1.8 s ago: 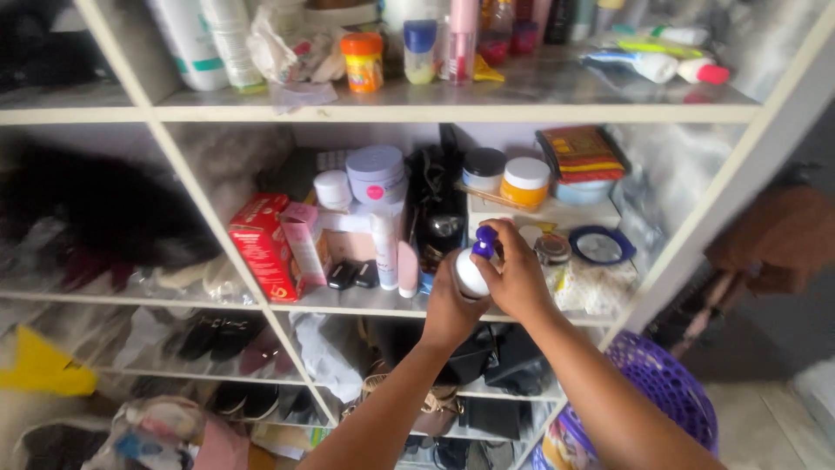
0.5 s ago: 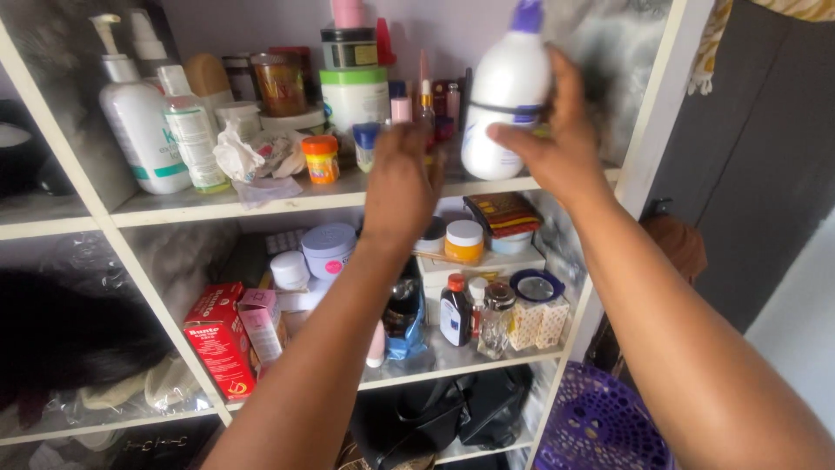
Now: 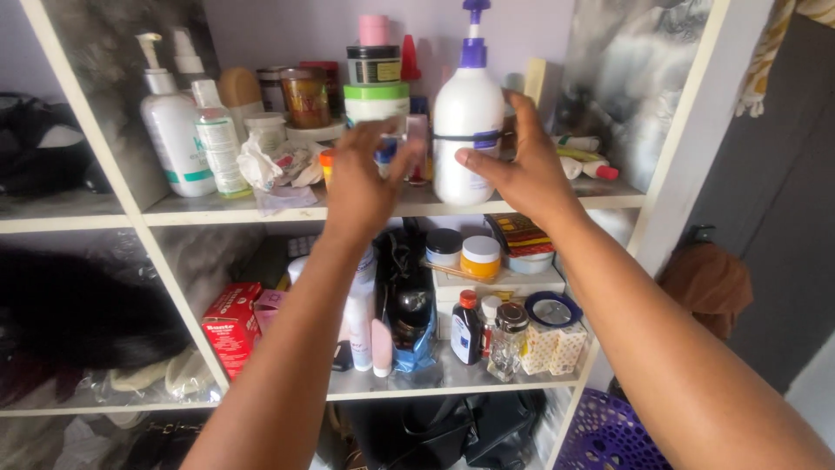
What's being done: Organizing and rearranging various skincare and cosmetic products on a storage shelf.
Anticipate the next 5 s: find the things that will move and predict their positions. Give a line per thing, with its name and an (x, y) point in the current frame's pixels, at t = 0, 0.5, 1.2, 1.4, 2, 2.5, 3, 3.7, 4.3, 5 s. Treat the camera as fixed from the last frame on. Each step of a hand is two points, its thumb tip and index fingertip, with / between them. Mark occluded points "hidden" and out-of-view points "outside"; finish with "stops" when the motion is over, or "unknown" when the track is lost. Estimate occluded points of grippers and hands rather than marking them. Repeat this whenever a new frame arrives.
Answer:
white lotion bottle with purple pump: (467, 133) (366, 128) (257, 132) (287, 132) (327, 120) (344, 124) stops
small orange jar with orange lid: (327, 166) (333, 172) (339, 178) (366, 174) (381, 170) (393, 169) (392, 173) (397, 174) (415, 165) (422, 148)
small petroleum jelly jar with blue lid: (386, 154) (386, 154) (386, 154) (386, 154) (386, 154) (386, 154) (409, 150) (481, 138) (469, 138) hidden
slim bottle with pink cap: (416, 146) (426, 147) (421, 130) (421, 130) (421, 130) (421, 130) (421, 130) (421, 130) (475, 158) (506, 130)
left hand: (417, 142)/(389, 120) (409, 179)/(316, 119) (311, 173)/(186, 126) (330, 173)/(224, 119) (359, 167)/(275, 106) (390, 159)/(374, 127) (400, 177)/(395, 154) (412, 175)/(399, 155) (420, 169)/(416, 143) (415, 151)/(415, 134)
right hand: (454, 159)/(507, 89) (415, 128)/(431, 97) (348, 161)/(328, 170) (369, 168)/(356, 167) (454, 138)/(465, 109) (452, 151)/(457, 129) (399, 150)/(396, 130) (476, 135)/(495, 128) (468, 168)/(485, 151) (483, 133)/(497, 103)

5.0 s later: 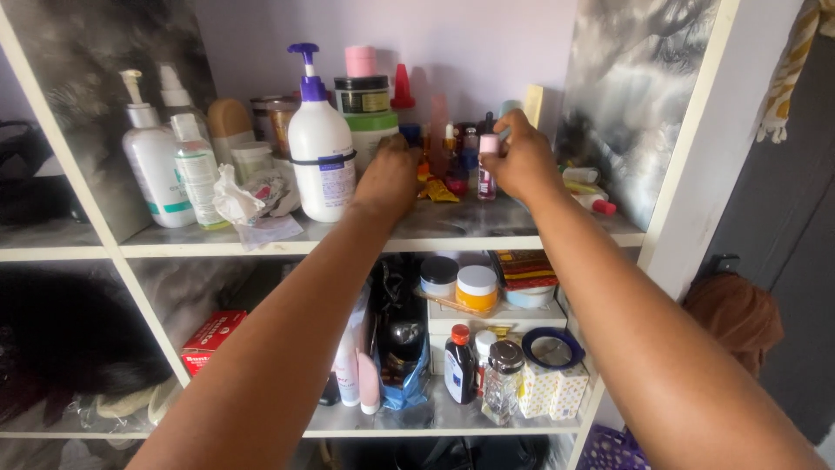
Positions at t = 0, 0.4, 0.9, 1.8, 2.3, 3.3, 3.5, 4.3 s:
left hand: (414, 176)/(415, 158) (410, 170)/(417, 146) (463, 208)/(462, 194) (450, 203)/(452, 194) (452, 205)/(447, 198) (439, 199)/(451, 197) (438, 199)/(451, 198) (456, 193)/(450, 190)
right hand: (484, 159)/(498, 128) (486, 172)/(497, 131) (493, 182)/(498, 128) (494, 176)/(504, 135) (495, 177)/(502, 142) (487, 186)/(494, 150) (485, 184)/(494, 159) (491, 172)/(492, 154)

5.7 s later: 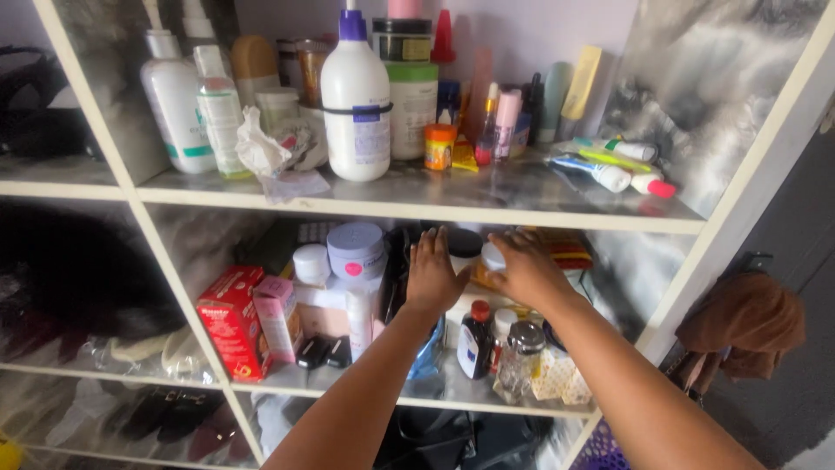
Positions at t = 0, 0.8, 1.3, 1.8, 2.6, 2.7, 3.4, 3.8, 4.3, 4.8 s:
grey jar with black lid: (462, 249) (458, 242) (463, 197) (451, 151) (455, 154) (456, 156) (440, 151) (437, 149) (427, 147) (425, 147)
orange cream jar with white lid: (494, 261) (504, 247) (570, 223) (488, 98) (463, 107) (465, 109) (446, 106) (434, 105) (419, 95) (420, 95)
left hand: (468, 265)/(441, 225) (470, 255)/(441, 214) (490, 226)/(433, 137) (470, 164)/(407, 113) (450, 169)/(437, 182) (448, 167)/(436, 181) (427, 157)/(414, 154) (427, 154)/(416, 159) (428, 151)/(409, 126) (421, 150)/(395, 116)
right hand: (488, 271)/(492, 233) (499, 264)/(526, 211) (558, 258)/(575, 190) (478, 101)/(504, 66) (459, 118)/(497, 72) (460, 120)/(498, 74) (458, 142)/(496, 79) (473, 138)/(478, 104) (472, 153)/(453, 118) (476, 157)/(449, 118)

